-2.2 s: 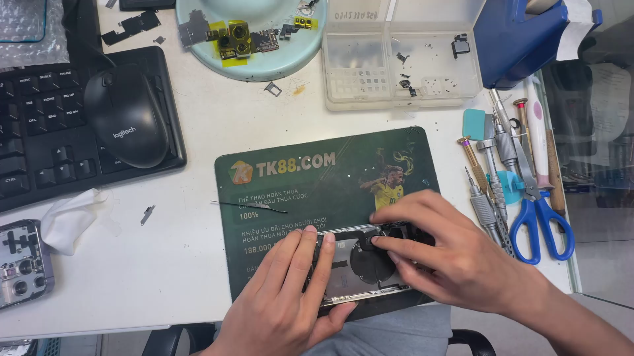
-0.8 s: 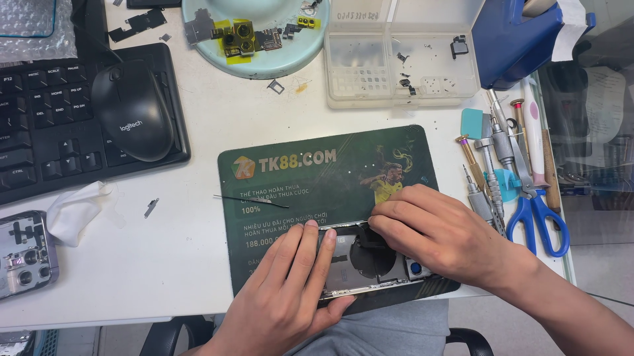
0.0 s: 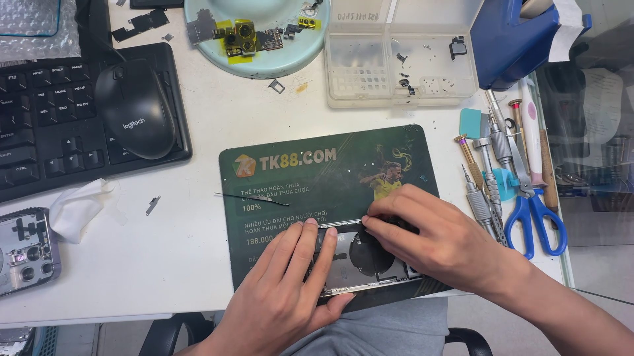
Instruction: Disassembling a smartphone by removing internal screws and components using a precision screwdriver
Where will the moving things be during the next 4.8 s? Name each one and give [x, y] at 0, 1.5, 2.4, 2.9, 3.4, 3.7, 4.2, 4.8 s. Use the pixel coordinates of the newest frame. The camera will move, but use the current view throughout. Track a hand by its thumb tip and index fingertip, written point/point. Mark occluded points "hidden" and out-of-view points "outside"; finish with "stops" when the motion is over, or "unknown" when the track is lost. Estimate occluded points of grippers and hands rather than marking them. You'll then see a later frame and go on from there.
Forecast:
left hand: [354, 292]/[330, 234] [354, 293]/[331, 234] [355, 294]/[329, 230] [354, 292]/[330, 229] [353, 295]/[333, 238] [353, 293]/[337, 238] [344, 296]/[350, 229] [344, 292]/[347, 229]
right hand: [372, 231]/[369, 220] [371, 227]/[368, 220] [374, 234]/[372, 217] [373, 247]/[370, 236] [371, 242]/[368, 227] [370, 243]/[373, 235] [368, 243]/[369, 231] [363, 240]/[353, 225]

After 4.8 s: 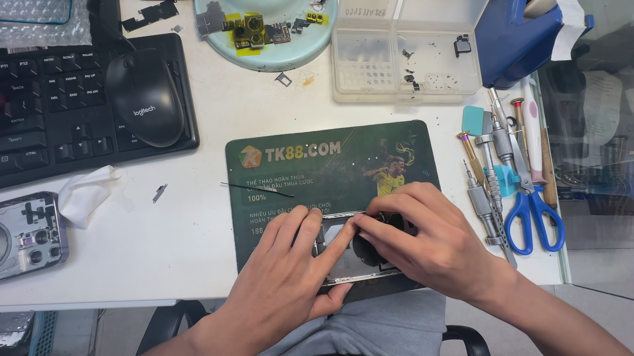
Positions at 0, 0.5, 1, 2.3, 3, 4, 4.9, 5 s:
opened smartphone housing with blue and red camera caps: [357, 251] [357, 250] [360, 249] [367, 243] [367, 241] [371, 242] [363, 254] [361, 255]
gold precision screwdriver with purple band: [474, 159] [474, 159] [474, 159] [474, 159] hidden [359, 129] [380, 205] [380, 205]
left hand: [346, 283]/[351, 221] [352, 283]/[333, 222] [353, 283]/[340, 221] [349, 286]/[338, 217] [350, 281]/[339, 214] [353, 279]/[341, 213] [346, 244]/[340, 212] [343, 241]/[340, 211]
right hand: [367, 230]/[357, 216] [369, 233]/[355, 216] [371, 236]/[360, 218] [521, 171]/[519, 168] [491, 129]/[504, 136] [345, 134]/[365, 107] [371, 203]/[384, 159] [369, 203]/[383, 159]

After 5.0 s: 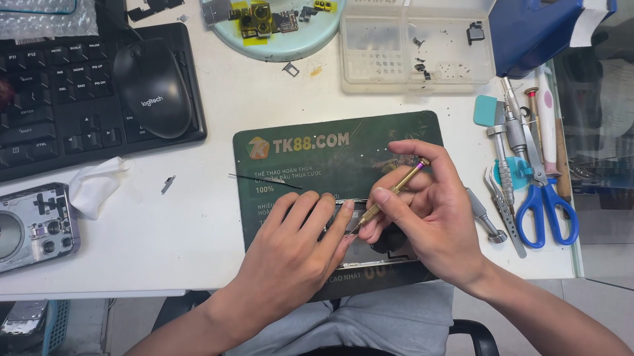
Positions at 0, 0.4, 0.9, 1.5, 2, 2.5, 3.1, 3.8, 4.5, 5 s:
opened smartphone housing with blue and red camera caps: [369, 247] [366, 246] [365, 244] [365, 245] [366, 246] [376, 233] stops
gold precision screwdriver with purple band: [389, 197] [386, 196] [387, 196] [387, 196] [385, 196] [433, 184] [398, 180] [383, 187] hidden hidden
left hand: [350, 233]/[347, 203] [346, 229]/[347, 203] [346, 230]/[348, 204] [347, 230]/[348, 204] [349, 231]/[348, 204] [375, 270]/[346, 204] [371, 272]/[346, 203] stops
right hand: [378, 195]/[392, 150] [375, 196]/[389, 149] [378, 198]/[391, 152] [376, 198]/[389, 152] [375, 198]/[388, 154] [414, 188]/[467, 143] [383, 187]/[405, 149] [380, 196]/[375, 172] [347, 199]/[386, 191] [369, 195]/[377, 194]

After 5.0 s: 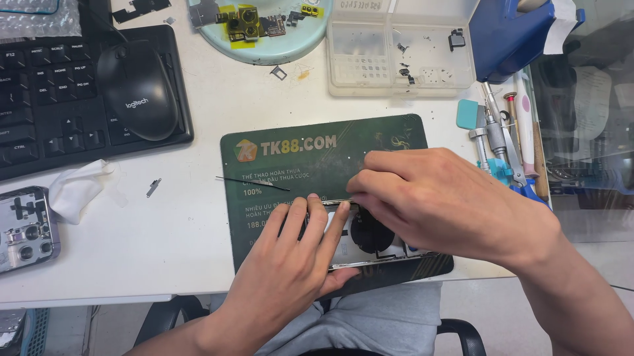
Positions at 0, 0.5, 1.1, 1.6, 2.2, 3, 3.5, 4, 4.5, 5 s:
opened smartphone housing with blue and red camera caps: [363, 233] [361, 233] [362, 231] [363, 232] [363, 232] [355, 246] [354, 247] [354, 247] [361, 231] [359, 231]
gold precision screwdriver with purple band: hidden [386, 168] [379, 162] [352, 124] [379, 134] [372, 201] [372, 200] [373, 199] [382, 174] [367, 179]
left hand: [359, 269]/[343, 203] [360, 271]/[342, 204] [362, 268]/[331, 203] [360, 271]/[331, 203] [364, 277]/[330, 203] [338, 236]/[333, 203] [335, 235]/[332, 204] [335, 237]/[332, 204] [360, 268]/[330, 205] [360, 270]/[331, 207]
right hand: [358, 195]/[366, 193] [352, 198]/[351, 184] [364, 168]/[390, 100] [336, 125]/[361, 109] [358, 137]/[386, 95] [364, 201]/[373, 160] [362, 202]/[373, 161] [363, 203]/[372, 162] [368, 177]/[391, 140] [358, 183]/[375, 145]

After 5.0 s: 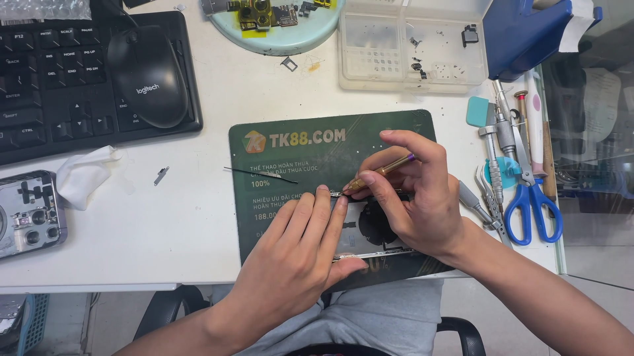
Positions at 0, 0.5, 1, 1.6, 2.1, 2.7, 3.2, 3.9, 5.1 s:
opened smartphone housing with blue and red camera caps: [368, 225] [368, 225] [365, 228] [364, 231] [361, 233] [360, 233] [368, 225] [368, 225] [352, 239]
gold precision screwdriver with purple band: [378, 173] [379, 176] [358, 186] hidden hidden hidden [453, 150] [478, 201] [381, 315]
left hand: [367, 265]/[340, 201] [367, 264]/[341, 200] [365, 264]/[339, 201] [365, 261]/[337, 200] [364, 261]/[335, 200] [364, 257]/[332, 200] [365, 263]/[332, 198] [358, 265]/[356, 189] [345, 309]/[336, 220]
right hand: [368, 177]/[388, 139] [366, 180]/[382, 146] [353, 189]/[348, 188] [337, 192]/[363, 194] [336, 189]/[356, 197] [341, 188]/[349, 191] [427, 157]/[493, 65] [456, 212]/[452, 190] [373, 314]/[363, 297]

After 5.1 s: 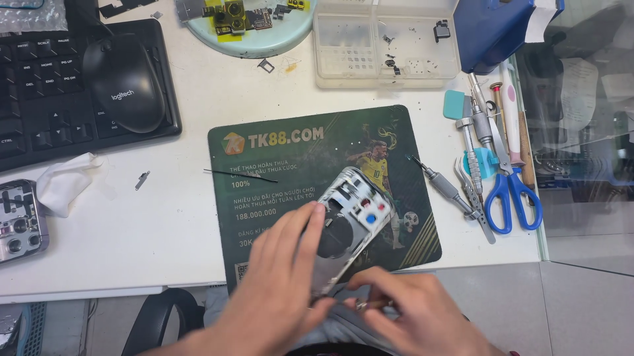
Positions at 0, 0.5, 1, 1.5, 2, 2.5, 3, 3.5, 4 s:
opened smartphone housing with blue and red camera caps: [337, 233] [321, 243] [320, 242] [327, 243] stops
gold precision screwdriver with purple band: [369, 307] [387, 209] [384, 209] [410, 194] [412, 188] [411, 181] [404, 230] [405, 231] [394, 233]
left hand: [334, 303]/[319, 214] [332, 225]/[332, 203] [311, 201]/[325, 199] [351, 288]/[341, 205] [346, 291]/[349, 207] [337, 288]/[344, 224] [338, 286]/[342, 212] [337, 285]/[342, 211] [339, 280]/[348, 203]
right hand: [361, 306]/[351, 289] [371, 209]/[365, 196] [377, 204]/[362, 199] [414, 205]/[409, 191] [419, 191]/[417, 178] [421, 187]/[418, 174] [396, 230]/[370, 219] [388, 233]/[365, 222] [396, 222]/[377, 206]

